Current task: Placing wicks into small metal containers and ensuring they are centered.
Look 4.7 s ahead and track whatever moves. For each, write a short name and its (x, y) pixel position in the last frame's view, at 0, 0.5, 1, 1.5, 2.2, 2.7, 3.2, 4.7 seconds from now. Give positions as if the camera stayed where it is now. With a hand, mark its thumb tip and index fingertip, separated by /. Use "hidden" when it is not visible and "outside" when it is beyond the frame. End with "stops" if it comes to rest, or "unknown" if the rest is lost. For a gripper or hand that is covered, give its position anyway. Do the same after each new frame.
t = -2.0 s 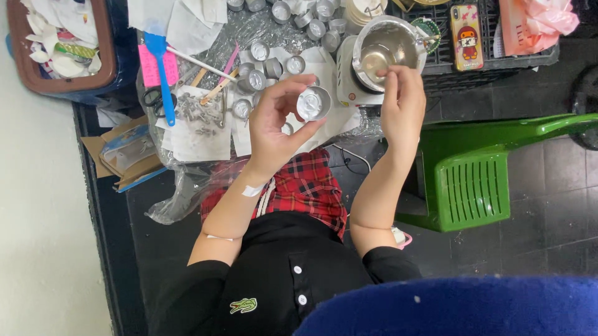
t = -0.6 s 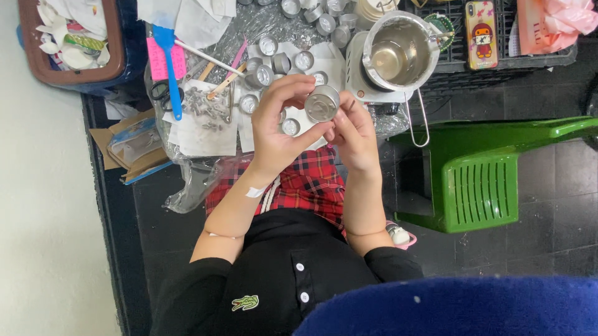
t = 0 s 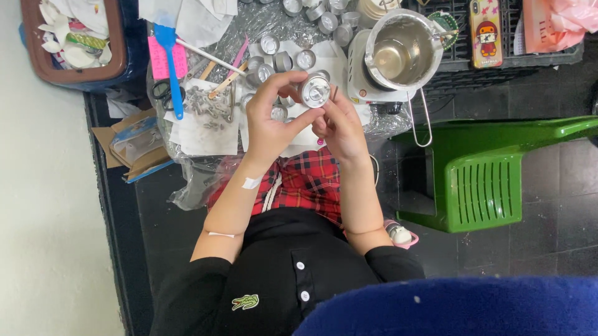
small aluminium tealight cup: (315, 91) (309, 90) (302, 95) (303, 104) (309, 109) (316, 115) (308, 95) (258, 55)
thin metal tool: (335, 93) (328, 102) (322, 112) (323, 113) (327, 116) hidden hidden hidden
left hand: (318, 109)/(301, 77) (313, 110)/(292, 70) (310, 113)/(300, 100) (308, 116)/(298, 112) (312, 121)/(302, 120) (317, 128)/(308, 126) (306, 107)/(297, 106) (269, 45)/(262, 38)
right hand: (326, 98)/(315, 94) (331, 96)/(322, 95) (320, 115)/(321, 113) (320, 115)/(321, 116) (325, 117)/(327, 121) (333, 115)/(336, 119) (403, 56)/(402, 65) (309, 89)/(298, 71)

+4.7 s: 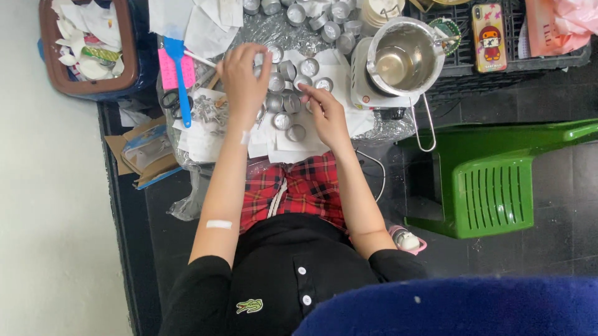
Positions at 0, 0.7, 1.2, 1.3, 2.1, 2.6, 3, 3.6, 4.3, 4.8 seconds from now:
small aluminium tealight cup: (261, 71) (279, 93) stops
small aluminium tealight cup: hidden outside (291, 100) (291, 104) (298, 126) (293, 135) (293, 122) (292, 124) (309, 132) (308, 129)
thin metal tool: hidden (296, 88) hidden hidden hidden (314, 145) (310, 140) (309, 142) (321, 148) (323, 144)
left hand: (272, 59)/(266, 53) (279, 18)/(272, 8) (297, 114)/(278, 81) (300, 121)/(282, 86) (303, 143)/(297, 106) (306, 152)/(294, 114) (296, 140)/(295, 132) (298, 140)/(291, 140) (310, 148)/(304, 146) (312, 147)/(304, 146)
right hand: (312, 101)/(301, 84) (309, 96)/(298, 86) (299, 100)/(290, 84) (301, 105)/(294, 92) (375, 91)/(366, 83) (324, 145)/(323, 140) (315, 143)/(315, 137) (313, 144)/(312, 141) (324, 149)/(327, 147) (326, 146)/(328, 144)

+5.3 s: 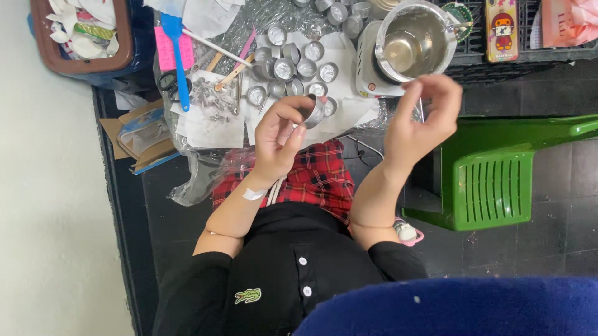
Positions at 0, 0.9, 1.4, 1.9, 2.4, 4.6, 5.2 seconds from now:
small aluminium tealight cup: (312, 111) (308, 119) (313, 126) (313, 127) (318, 126) (260, 74) (260, 74)
thin metal tool: (407, 85) (359, 106) (333, 116) (332, 119) hidden hidden hidden
left hand: (304, 127)/(300, 122) (317, 135)/(286, 101) (322, 140)/(291, 109) (320, 139)/(293, 112) (318, 143)/(299, 115) unknown
right hand: (413, 81)/(417, 81) (399, 63)/(402, 58) (337, 122)/(341, 116) (330, 124)/(337, 117) (330, 113)/(339, 112) (316, 82)/(308, 77) (330, 95)/(334, 88)

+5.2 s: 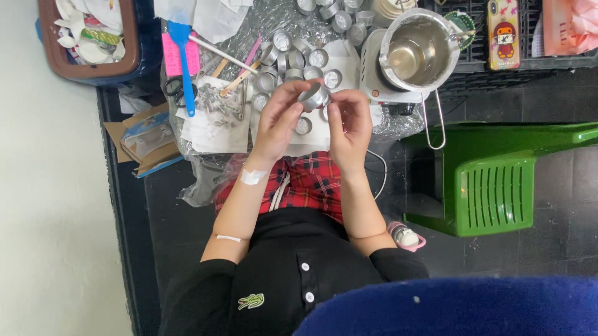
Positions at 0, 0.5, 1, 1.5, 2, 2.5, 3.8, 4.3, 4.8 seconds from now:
small aluminium tealight cup: (314, 96) (304, 105) (306, 106) (301, 106) (299, 114) (311, 115) (312, 114) (310, 113) (314, 123)
left hand: (300, 105)/(306, 85) (300, 121)/(297, 87) (305, 124)/(287, 79) (301, 123)/(286, 80) (292, 126)/(294, 94) (315, 133)/(302, 105) (315, 130)/(315, 104) (312, 127)/(307, 100) (313, 137)/(310, 103)
right hand: (332, 104)/(336, 97) (323, 114)/(328, 109) (327, 113)/(328, 107) (407, 85)/(410, 86) (426, 68)/(433, 54) (332, 109)/(334, 97) (330, 115)/(328, 109) (329, 116)/(330, 113) (320, 115)/(327, 106)

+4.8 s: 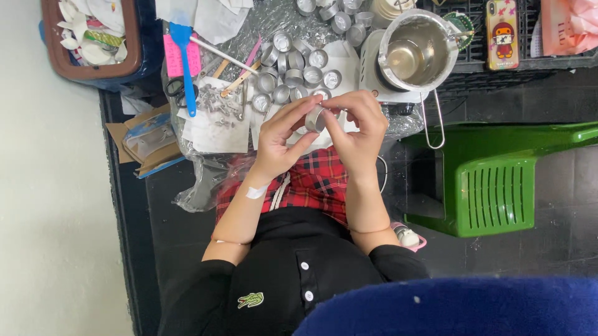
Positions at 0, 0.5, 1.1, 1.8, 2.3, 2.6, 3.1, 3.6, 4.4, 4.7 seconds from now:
small aluminium tealight cup: (316, 119) (312, 127) (306, 120) (295, 113) (301, 114) (299, 112) (299, 101) (291, 108) (287, 113) (286, 112)
thin metal tool: hidden hidden (323, 113) (321, 110) (320, 107) (316, 111) (311, 102) (302, 107) (301, 116) (300, 113)
left hand: (315, 133)/(313, 98) (308, 140)/(313, 107) (294, 124)/(311, 102) (273, 98)/(305, 104) (283, 99)/(310, 100) (284, 94)/(312, 105) (297, 101)/(302, 95) (288, 104)/(292, 104) (275, 98)/(296, 110) (265, 92)/(298, 113)
right hand: (323, 111)/(329, 101) (323, 115)/(324, 111) (321, 116)/(325, 112) (326, 100)/(323, 97) (324, 113)/(319, 99) (320, 113)/(321, 107) (316, 106)/(315, 102) (311, 109)/(307, 105) (309, 119)/(309, 114) (312, 120)/(308, 114)

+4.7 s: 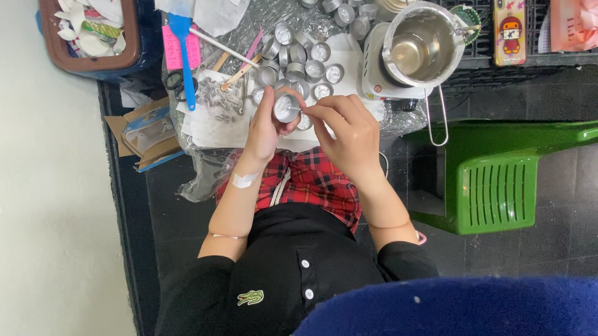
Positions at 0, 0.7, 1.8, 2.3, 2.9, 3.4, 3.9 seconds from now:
small aluminium tealight cup: (287, 108) (281, 109) (308, 102) (329, 85) (310, 98) (295, 93) (273, 76)
thin metal tool: (301, 109) hidden hidden (359, 85) (340, 89) hidden hidden
left hand: (266, 88)/(299, 109) (266, 88)/(298, 106) (304, 119)/(299, 84) (285, 105)/(290, 91) (300, 113)/(295, 87) (290, 107)/(282, 81) (273, 87)/(273, 67)
right hand: (314, 116)/(309, 110) (451, 62)/(443, 44) (317, 112)/(319, 109) (343, 93)/(337, 88) (324, 102)/(319, 101) (375, 71)/(362, 71) (433, 49)/(447, 54)

